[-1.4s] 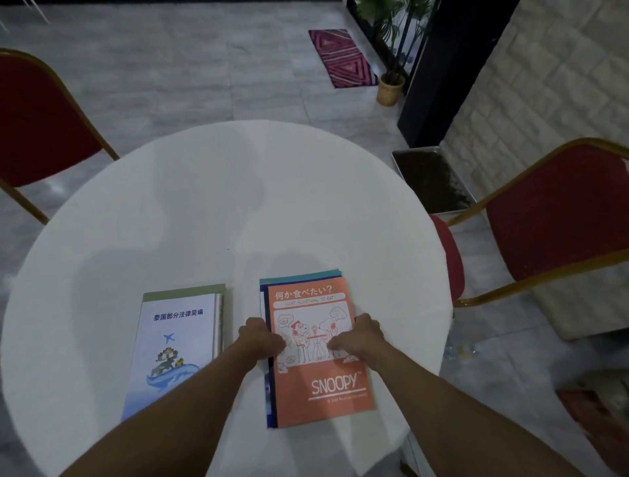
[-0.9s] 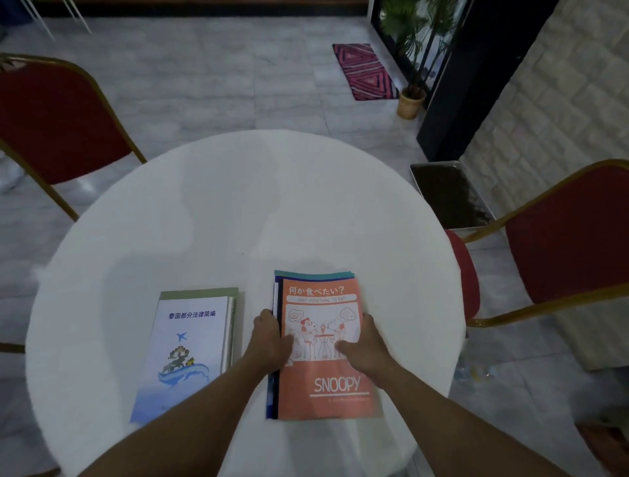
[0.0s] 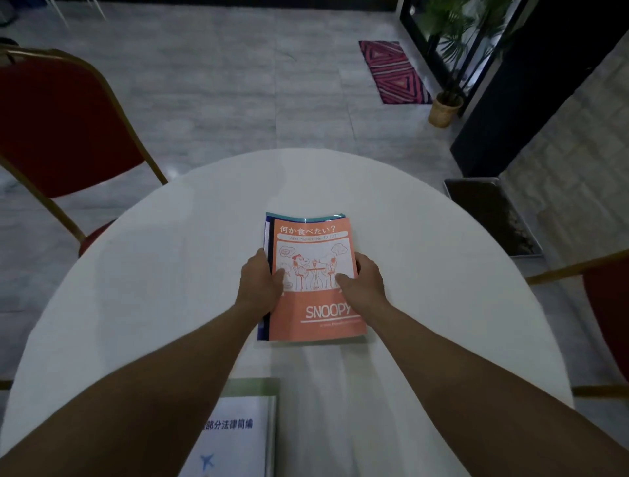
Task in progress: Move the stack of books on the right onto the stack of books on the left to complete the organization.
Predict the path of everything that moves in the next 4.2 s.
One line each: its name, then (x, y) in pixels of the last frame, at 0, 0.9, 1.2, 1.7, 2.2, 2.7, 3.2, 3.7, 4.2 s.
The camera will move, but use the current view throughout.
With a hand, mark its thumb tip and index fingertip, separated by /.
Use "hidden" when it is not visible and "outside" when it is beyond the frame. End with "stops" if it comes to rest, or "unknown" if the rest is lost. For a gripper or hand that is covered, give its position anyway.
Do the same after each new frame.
stack of books with blue and white cover: (224, 452) (224, 452) (224, 452) (226, 470) (234, 442) (288, 305) (309, 271) (303, 273) (303, 272)
left hand: (283, 266)/(275, 259) (258, 297)/(247, 291) (204, 378)/(185, 360) (176, 464)/(160, 467) (183, 440)/(181, 438) (247, 304)/(237, 295) (280, 265)/(268, 265) (273, 263)/(265, 246) (276, 262)/(268, 251)
right hand: (341, 272)/(343, 258) (319, 285)/(342, 268) (278, 357)/(301, 338) outside/(280, 438) (248, 446)/(282, 402) (311, 301)/(319, 287) (329, 265)/(338, 259) (322, 263)/(342, 241) (322, 256)/(346, 239)

